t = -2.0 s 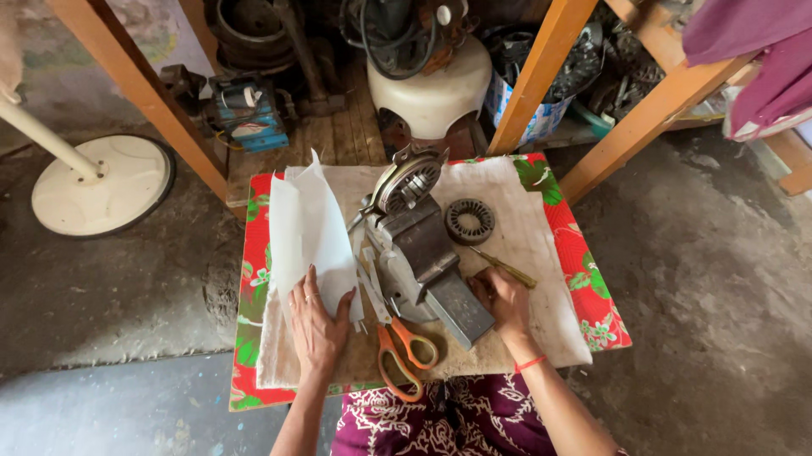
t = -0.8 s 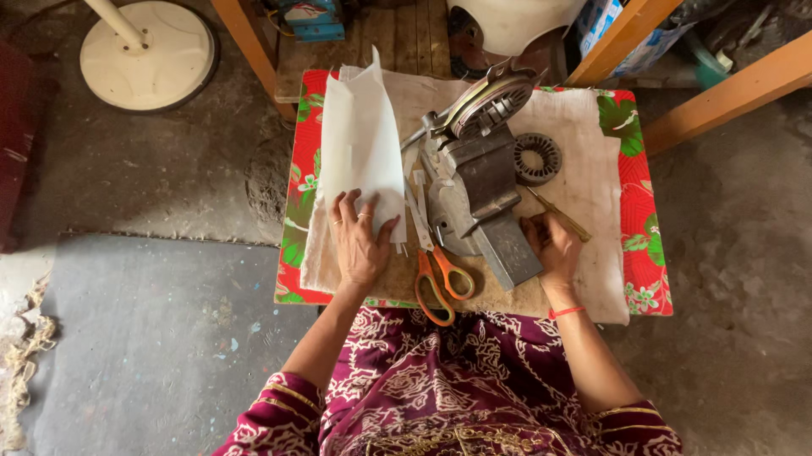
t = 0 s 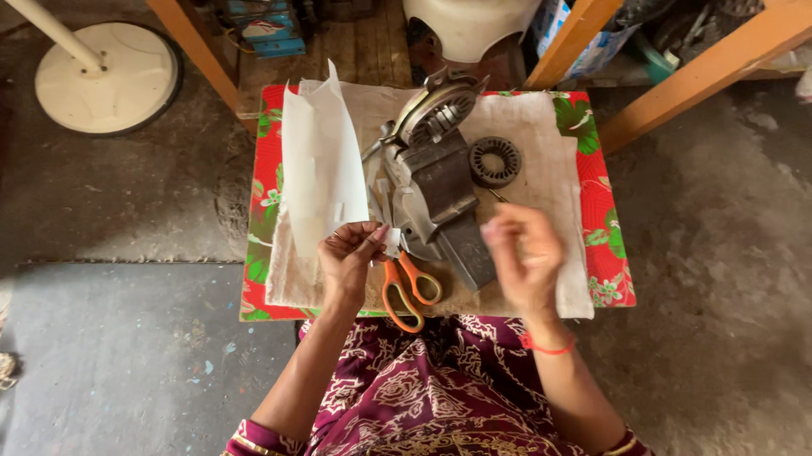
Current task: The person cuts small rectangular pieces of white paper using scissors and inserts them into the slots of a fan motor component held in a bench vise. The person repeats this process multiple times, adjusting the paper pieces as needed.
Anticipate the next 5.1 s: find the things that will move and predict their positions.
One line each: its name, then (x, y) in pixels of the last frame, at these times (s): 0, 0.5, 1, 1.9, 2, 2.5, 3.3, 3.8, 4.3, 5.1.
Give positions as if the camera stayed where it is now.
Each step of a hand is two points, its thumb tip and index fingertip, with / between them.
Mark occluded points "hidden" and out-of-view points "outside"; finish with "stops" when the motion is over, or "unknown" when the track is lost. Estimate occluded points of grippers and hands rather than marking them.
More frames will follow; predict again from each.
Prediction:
small white paper piece: (392, 241) (421, 255) (436, 224) (446, 187) (448, 182) (463, 137) (453, 136) stops
left hand: (382, 229)/(379, 228) (411, 253)/(410, 251) (434, 234)/(432, 213) (435, 184)/(440, 178) (439, 174)/(444, 170) (441, 177)/(368, 133) (459, 177)/(427, 135) (460, 176)/(425, 133) stops
right hand: (490, 230)/(500, 212) (427, 269)/(425, 244) (446, 232)/(447, 217) (446, 193)/(451, 196) (448, 187)/(453, 190) (468, 144)/(474, 144) (456, 140)/(466, 144) (452, 142)/(462, 142) (452, 143)/(461, 137) (452, 149)/(463, 124)

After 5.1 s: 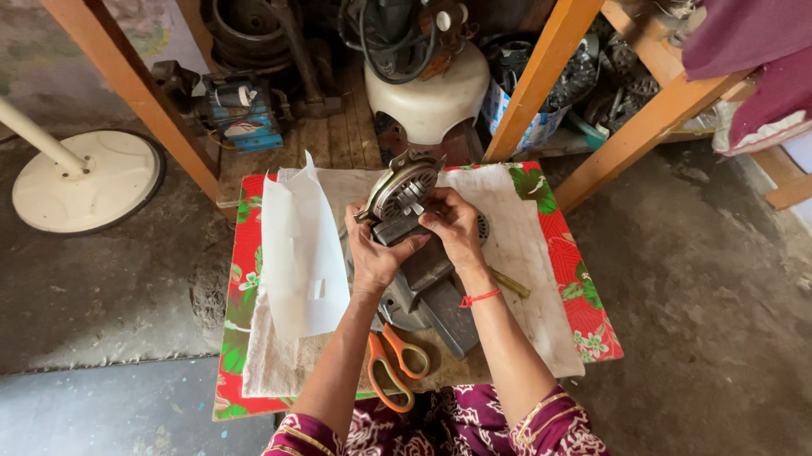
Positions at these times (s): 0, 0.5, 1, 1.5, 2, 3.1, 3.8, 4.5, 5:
left hand: (429, 240)/(389, 202) (429, 238)/(386, 205) (428, 240)/(387, 203) (430, 240)/(384, 205) (430, 239)/(386, 204) (431, 239)/(388, 208) (431, 238)/(378, 188) (424, 234)/(377, 194) (380, 269)/(349, 248)
right hand: (418, 216)/(425, 194) (415, 212)/(421, 196) (413, 217)/(414, 186) (414, 213)/(406, 193) (414, 213)/(410, 192) (415, 214)/(409, 193) (467, 207)/(469, 193) (458, 273)/(469, 288) (459, 270)/(471, 285)

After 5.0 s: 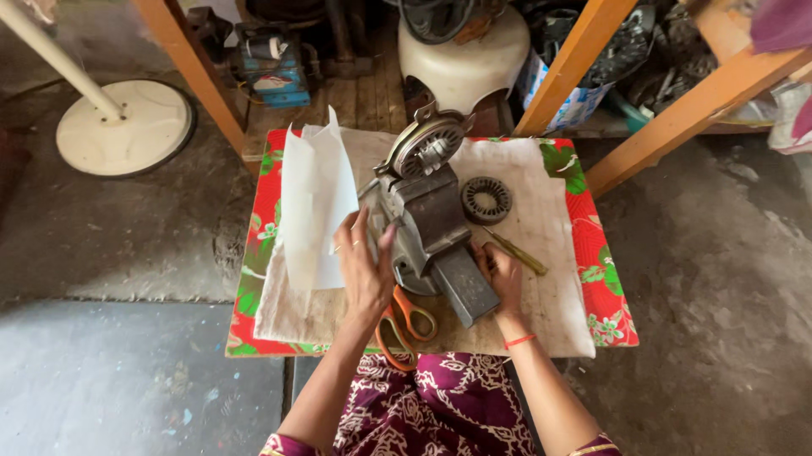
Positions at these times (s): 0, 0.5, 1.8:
large white paper sheet: (317, 205) (317, 205) (328, 186)
left hand: (392, 233)/(362, 209) (326, 245)/(311, 237) (342, 285)/(341, 290)
right hand: (473, 244)/(484, 261) (473, 245)/(483, 258) (357, 256)/(360, 255)

